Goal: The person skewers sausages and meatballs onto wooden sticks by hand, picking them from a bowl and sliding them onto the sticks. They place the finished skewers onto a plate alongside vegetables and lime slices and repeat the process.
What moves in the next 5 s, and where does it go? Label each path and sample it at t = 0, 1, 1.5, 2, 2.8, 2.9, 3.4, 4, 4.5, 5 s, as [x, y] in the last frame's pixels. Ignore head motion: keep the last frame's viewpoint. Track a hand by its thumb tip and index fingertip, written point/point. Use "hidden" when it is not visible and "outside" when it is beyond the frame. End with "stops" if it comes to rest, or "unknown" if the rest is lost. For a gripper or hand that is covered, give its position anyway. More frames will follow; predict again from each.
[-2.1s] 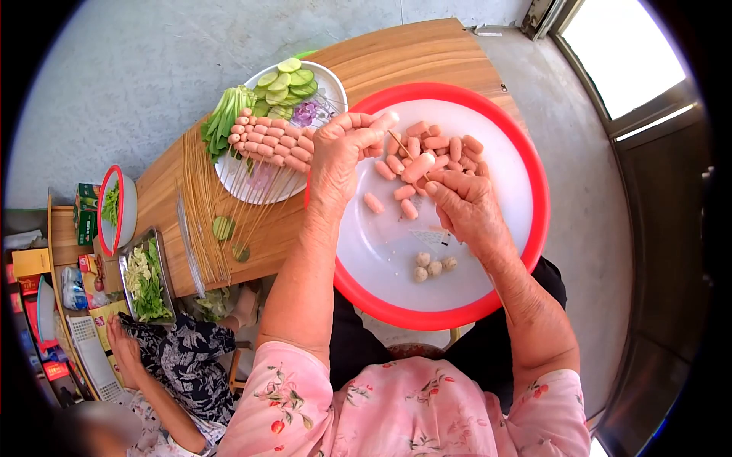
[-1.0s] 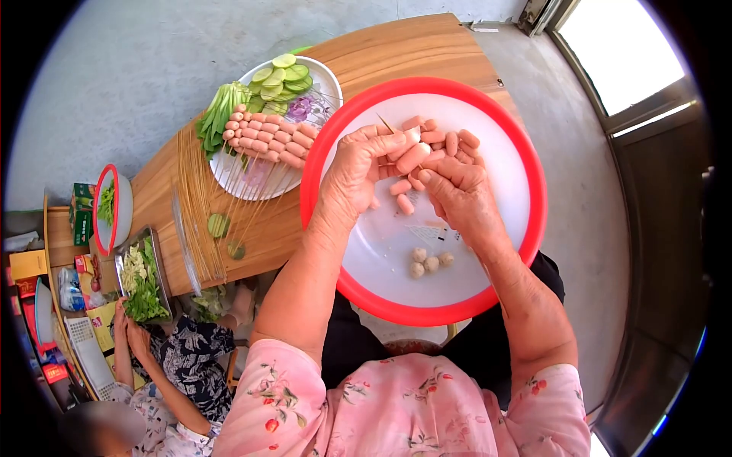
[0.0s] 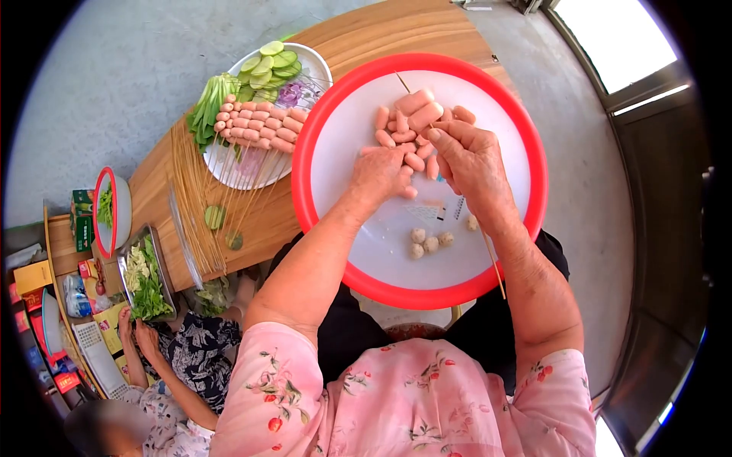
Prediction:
wooden skewer: [447, 171] [428, 177] [429, 179] [429, 170] [427, 177] [426, 175] [447, 165] [434, 168] [425, 179] [426, 179]
small pink sausage: [426, 117] [403, 141] [403, 144] [407, 135] [404, 142] [404, 138] [427, 117] [413, 135] [402, 149] [402, 148]
small pink sausage: [415, 102] [392, 127] [391, 131] [395, 121] [394, 128] [393, 125] [419, 103] [401, 122] [389, 136] [390, 135]
small pink sausage: hidden [353, 99] [360, 101] [383, 109] [383, 115] [381, 114] [411, 89] [387, 111] [376, 124] [376, 123]
small pink sausage: hidden [401, 193] [401, 193] [401, 193] [401, 193] [401, 193] [379, 154] [347, 103] [338, 97] [342, 96]
left hand: [407, 172]/[416, 154] [339, 90]/[357, 98] [347, 90]/[365, 101] [368, 96]/[376, 119] [373, 97]/[376, 121] [373, 95]/[388, 119] [408, 194]/[406, 174] [346, 98]/[354, 97] [329, 88]/[341, 96] [338, 88]/[347, 94]
right hand: [434, 135]/[429, 142] [415, 162]/[413, 155] [414, 164]/[411, 161] [419, 152]/[416, 149] [415, 160]/[412, 164] [415, 155]/[413, 158] [439, 136]/[432, 142] [424, 150]/[417, 157] [413, 167]/[408, 172] [413, 167]/[408, 172]

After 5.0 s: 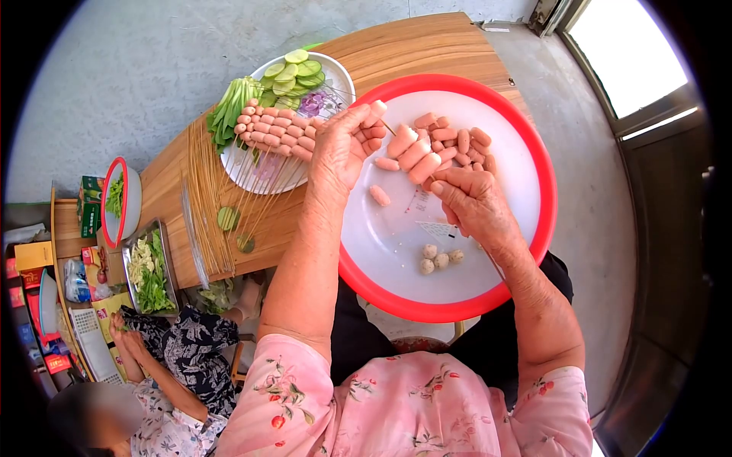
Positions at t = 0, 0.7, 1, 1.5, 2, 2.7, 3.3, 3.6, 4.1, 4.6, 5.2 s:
white basin with red rim: [438, 198] [438, 198] [438, 198] [438, 198] [438, 198] [438, 198] [438, 198] [438, 198] [432, 205] [432, 215] [442, 212]
wooden skewer: [445, 199] [444, 197] [443, 197] [444, 189] [465, 185] [342, 132] [243, 152] [242, 152] [233, 166] stops
small pink sausage: [424, 168] [424, 166] [423, 165] [426, 155] [468, 129] [359, 98] [247, 129] [246, 130] hidden hidden hidden
small pink sausage: [414, 154] [413, 152] [412, 152] [417, 140] [467, 114] [364, 83] [250, 121] [249, 122] hidden hidden hidden
small pink sausage: [401, 142] [402, 140] [401, 139] [405, 127] [467, 99] [368, 69] [253, 114] [252, 115] hidden hidden hidden
small pink sausage: [373, 113] [378, 115] [383, 117] [392, 114] [465, 84] [350, 64] [248, 111] [246, 113] hidden hidden hidden
left hand: [365, 104]/[373, 111] [373, 112]/[380, 111] [377, 116]/[383, 114] [387, 107]/[399, 115] [461, 202]/[457, 210] [315, 181]/[319, 179] [228, 179]/[229, 178] [228, 183]/[226, 177] [247, 263]/[244, 254] [337, 313]/[338, 299] [356, 299]/[352, 284]
right hand: [434, 186]/[428, 191] [434, 184]/[429, 190] [434, 183]/[430, 188] [434, 172]/[429, 177] [464, 146]/[451, 148] [471, 152]/[457, 144] [453, 163]/[439, 162] [439, 174]/[430, 175] [385, 292]/[392, 278] [391, 313]/[387, 296] [478, 312]/[457, 304]

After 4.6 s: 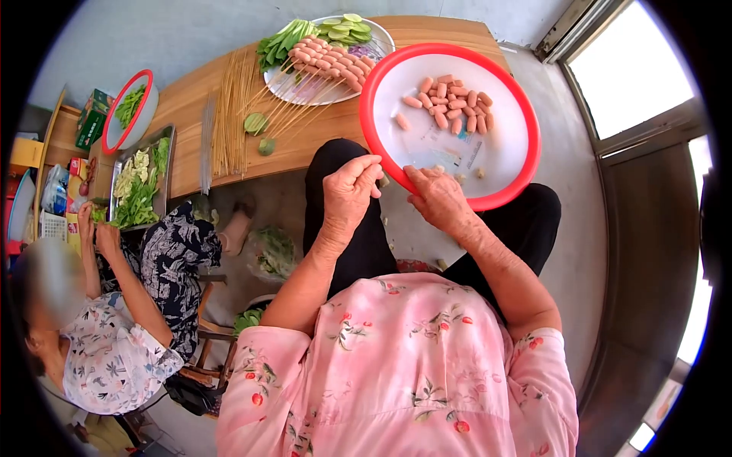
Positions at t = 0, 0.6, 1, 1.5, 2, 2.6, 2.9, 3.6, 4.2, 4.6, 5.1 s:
white basin with red rim: [450, 128] [457, 123] [464, 120] [458, 123] [454, 120] [454, 117] [458, 117] [457, 118] [461, 125] stops
wooden skewer: hidden hidden hidden hidden hidden hidden [223, 129] [303, 115] [527, 162] stops
left hand: [377, 166]/[379, 156] [392, 161]/[392, 147] [411, 156]/[433, 131] [428, 187]/[449, 163] [428, 193]/[430, 170] [227, 176]/[227, 178] [230, 176]/[231, 177] [305, 167]/[309, 171] [436, 148]/[432, 139] [426, 144]/[432, 130] [414, 140]/[419, 118]
right hand: [412, 194]/[413, 175] [485, 204]/[470, 191] [492, 201]/[481, 183] [508, 197]/[497, 189] [444, 208]/[438, 178] [425, 173]/[424, 167] [426, 173]/[425, 168] [419, 162]/[419, 153] [522, 167]/[512, 160] [519, 175]/[511, 167] [516, 174]/[510, 165]

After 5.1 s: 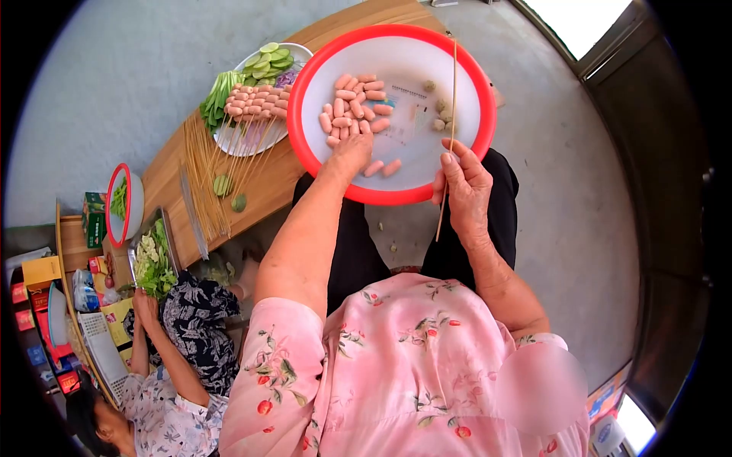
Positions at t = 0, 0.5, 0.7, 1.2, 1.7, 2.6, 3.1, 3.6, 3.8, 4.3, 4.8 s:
wooden skewer: [452, 139] [392, 162] [376, 174] [377, 176] [378, 177] [438, 164] [442, 164] [392, 190] stops
small pink sausage: hidden [319, 125] [314, 128] [319, 128] [334, 134] [415, 122] [416, 123] [364, 166] [363, 169] [363, 174] [364, 163]
small pink sausage: hidden hidden hidden hidden hidden hidden [389, 139] [317, 133] [319, 133] [320, 137] [350, 148]
left hand: [363, 144]/[359, 121] [311, 123]/[318, 117] [303, 127]/[308, 122] [313, 125]/[310, 121] [330, 130]/[324, 123] [406, 169]/[398, 162] [396, 141]/[397, 133] [312, 132]/[319, 125] [310, 131]/[320, 124] [313, 133]/[321, 127] [344, 141]/[353, 137]
right hand: [445, 155]/[439, 145] [426, 199]/[416, 185] [416, 212]/[404, 196] [414, 214]/[402, 198] [414, 218]/[404, 202] [451, 194]/[441, 182] [454, 196]/[445, 182] [427, 227]/[414, 212] [427, 229]/[413, 212] [427, 233]/[412, 217] [421, 228]/[410, 213]

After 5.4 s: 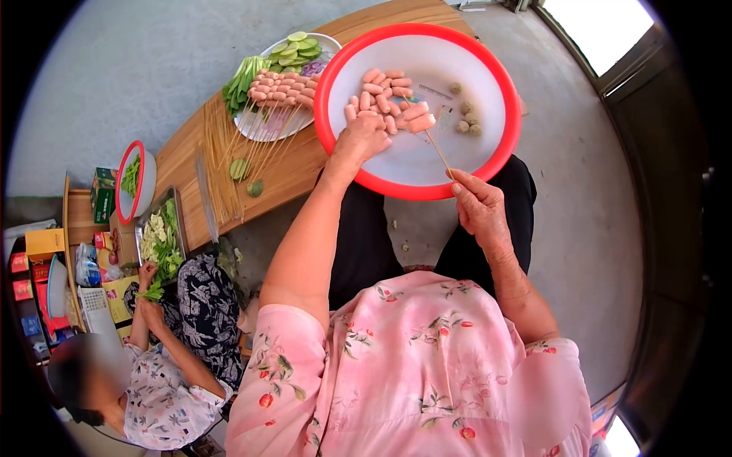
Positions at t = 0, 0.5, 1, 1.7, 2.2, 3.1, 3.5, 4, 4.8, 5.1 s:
wooden skewer: [441, 154] [443, 157] [457, 150] [458, 149] [458, 149] [417, 173] [417, 174] [417, 171] [441, 159] [444, 161]
small pink sausage: [421, 123] [423, 124] [440, 111] [440, 114] [441, 115] [393, 151] [393, 150] [394, 147] [421, 129] [424, 128]
small pink sausage: [415, 112] [416, 112] [435, 99] [436, 101] [436, 102] [384, 140] [384, 139] [386, 135] [413, 119] [416, 118]
small pink sausage: hidden hidden hidden hidden hidden [359, 115] [365, 118] [377, 126] [406, 108] [410, 107]
left hand: [382, 131]/[384, 128] [388, 141]/[386, 120] [384, 124]/[384, 122] [404, 154]/[401, 128] [411, 150]/[399, 146] [353, 112]/[357, 116] [362, 116]/[367, 117] [375, 121]/[382, 124] [356, 105]/[359, 105] [368, 132]/[369, 130]
right hand: [455, 186]/[447, 175] [457, 185]/[449, 175] [469, 179]/[461, 168] unknown

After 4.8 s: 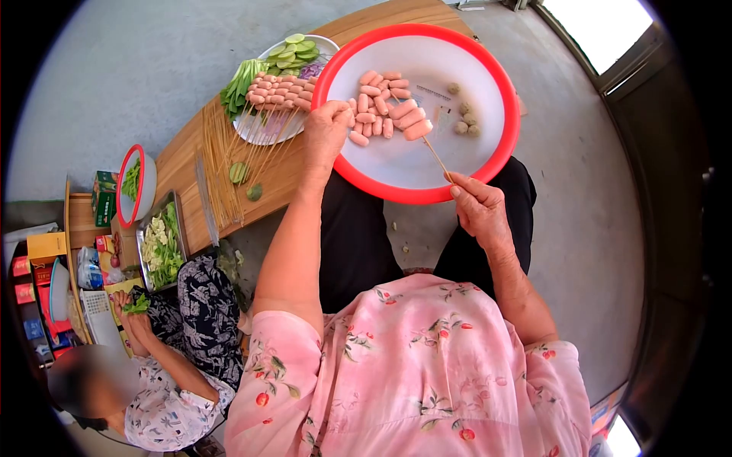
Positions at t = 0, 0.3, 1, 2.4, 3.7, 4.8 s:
wooden skewer: [438, 159] [442, 161] [437, 162] [419, 175] [421, 151] [255, 130]
small pink sausage: [417, 129] [421, 128] [414, 132] [397, 151] [409, 97] [261, 102]
small pink sausage: [409, 119] [413, 118] [406, 121] [388, 140] [406, 83] [263, 93]
small pink sausage: [403, 109] [406, 107] [397, 111] [379, 130] [401, 71] [264, 85]
small pink sausage: [358, 138] [360, 132] [366, 118] [365, 119] [395, 59] [265, 77]
left hand: [354, 107]/[356, 107] [367, 134]/[368, 132] [368, 110]/[371, 114] [365, 113]/[367, 112] [404, 206]/[407, 204] [251, 150]/[257, 153]
right hand: [453, 190]/[444, 179] [455, 187]/[447, 176] [455, 191]/[445, 180] [442, 204]/[433, 193] [419, 170]/[413, 167] [315, 246]/[304, 234]

